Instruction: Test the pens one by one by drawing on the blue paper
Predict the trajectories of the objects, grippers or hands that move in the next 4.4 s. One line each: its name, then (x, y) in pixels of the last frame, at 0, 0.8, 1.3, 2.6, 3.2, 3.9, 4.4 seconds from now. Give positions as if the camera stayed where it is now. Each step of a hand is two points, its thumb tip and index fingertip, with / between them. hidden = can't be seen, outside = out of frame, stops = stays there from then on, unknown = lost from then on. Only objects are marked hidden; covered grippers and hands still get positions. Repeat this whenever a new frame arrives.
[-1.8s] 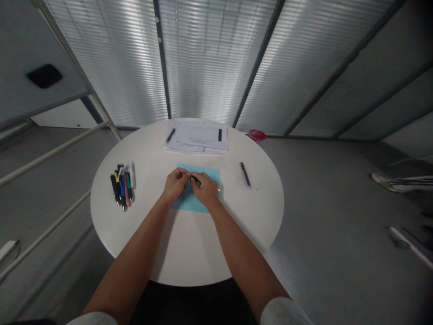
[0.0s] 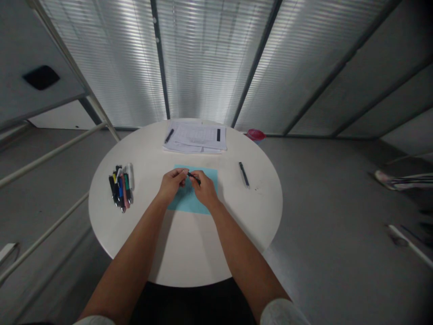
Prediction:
left hand: (188, 172)/(188, 174) (185, 169)/(185, 171) (186, 171)/(189, 171) (183, 169)/(186, 166) (180, 167)/(184, 166) stops

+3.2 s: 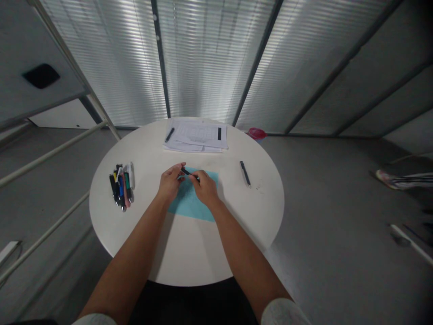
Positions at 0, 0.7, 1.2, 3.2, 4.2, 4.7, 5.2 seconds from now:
green and black pen: (195, 178) (195, 177) (193, 177) (216, 170) (216, 170) (212, 175) (213, 173)
left hand: (181, 166)/(184, 165) (181, 165)/(184, 164) (181, 166)/(184, 164) (180, 175)/(180, 176) stops
right hand: (191, 177)/(191, 176) (190, 177)/(191, 177) (192, 176)/(190, 177) (237, 167)/(224, 170) (216, 161)/(209, 166) (203, 174)/(203, 179) (205, 173)/(203, 178)

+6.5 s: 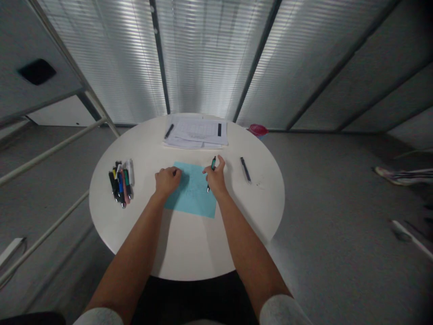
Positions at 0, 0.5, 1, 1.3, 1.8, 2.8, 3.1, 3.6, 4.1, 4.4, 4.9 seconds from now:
green and black pen: (212, 172) (213, 172) (237, 162) (237, 166) (238, 165) (243, 171) stops
white pen: (132, 172) (132, 172) (132, 172) (132, 172) (132, 172) (132, 172) (132, 172) (132, 172) (135, 166) (137, 165) (149, 166)
left hand: (180, 170)/(180, 173) (179, 170)/(179, 173) (179, 171)/(180, 173) (179, 170)/(180, 173) (179, 171)/(180, 174) (179, 171)/(180, 174) (177, 170)/(178, 173) (160, 169)/(160, 168) (156, 170)/(153, 166) (149, 173)/(143, 164) (147, 172)/(145, 165)
right hand: (206, 169)/(217, 156) (212, 167)/(215, 156) (235, 169)/(233, 163) (240, 171)/(237, 164) (243, 172)/(239, 166) (226, 165)/(223, 163) (210, 171)/(207, 172) stops

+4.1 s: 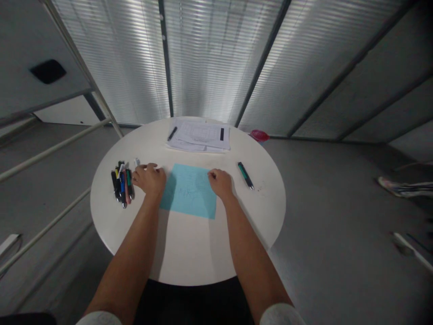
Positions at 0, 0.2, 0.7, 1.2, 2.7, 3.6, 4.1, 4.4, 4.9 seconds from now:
white pen: (138, 166) (140, 165) (152, 167) (179, 166) (210, 168) (211, 169) (221, 174) (219, 175) (215, 175)
left hand: (158, 171)/(156, 167) (151, 174)/(146, 165) (150, 173)/(148, 166) (184, 170)/(186, 169) (192, 171)/(191, 169) (195, 174)/(194, 170) (184, 178)/(187, 175) stops
right hand: (211, 175)/(208, 176) (211, 175)/(209, 176) (211, 175)/(209, 176) (211, 169)/(208, 168) (230, 161)/(218, 169) (220, 165)/(210, 165) (211, 171)/(208, 175) unknown

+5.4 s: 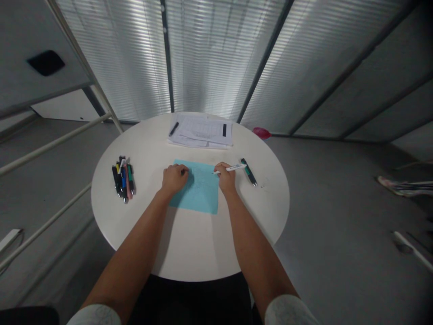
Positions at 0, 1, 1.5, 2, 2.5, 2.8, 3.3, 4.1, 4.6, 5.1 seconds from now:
white pen: (231, 169) (221, 171) (215, 168) (212, 167) (207, 162) (203, 162) stops
left hand: (186, 172)/(188, 171) (184, 171)/(187, 171) (202, 179)/(202, 173) (200, 174)/(201, 173) (191, 165)/(189, 162) (186, 161)/(185, 163) stops
right hand: (219, 167)/(214, 173) (223, 160)/(224, 153) (219, 158)/(225, 156) (222, 156)/(225, 158) (222, 158)/(222, 161) (219, 159)/(221, 161) (218, 163)/(218, 161) (217, 160)/(217, 162) (216, 162)/(216, 162) (217, 159)/(215, 162)

